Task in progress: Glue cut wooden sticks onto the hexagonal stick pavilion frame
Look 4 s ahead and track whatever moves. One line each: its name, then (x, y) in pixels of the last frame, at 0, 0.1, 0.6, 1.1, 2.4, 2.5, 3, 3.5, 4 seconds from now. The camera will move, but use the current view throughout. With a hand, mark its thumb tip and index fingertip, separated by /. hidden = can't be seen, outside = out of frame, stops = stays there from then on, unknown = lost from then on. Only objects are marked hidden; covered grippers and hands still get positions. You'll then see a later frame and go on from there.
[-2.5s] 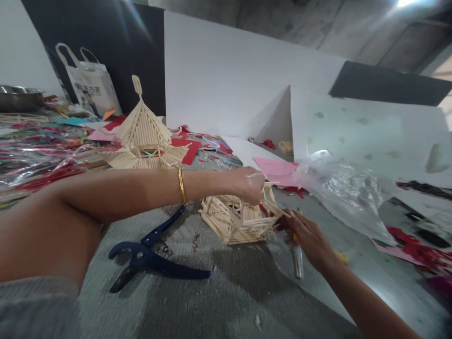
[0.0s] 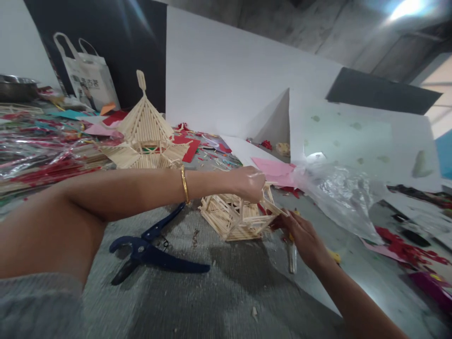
short wooden stick: (271, 205) (271, 206) (270, 208) (270, 207) (267, 177) (267, 174) (201, 202) (93, 253) (24, 289)
left hand: (251, 200)/(253, 199) (251, 200)/(254, 199) (251, 198)/(253, 197) (251, 198)/(254, 196) (255, 182)/(258, 186) (256, 179)/(257, 183) (212, 203)/(202, 203) (94, 254)/(99, 257) (20, 289)/(39, 283)
right hand: (282, 210)/(270, 218) (282, 210)/(271, 219) (281, 209)/(272, 222) (281, 210)/(271, 215) (304, 197)/(295, 200) (306, 205)/(307, 206) (315, 259)/(313, 252) (160, 273)/(161, 218) (155, 251)/(159, 230)

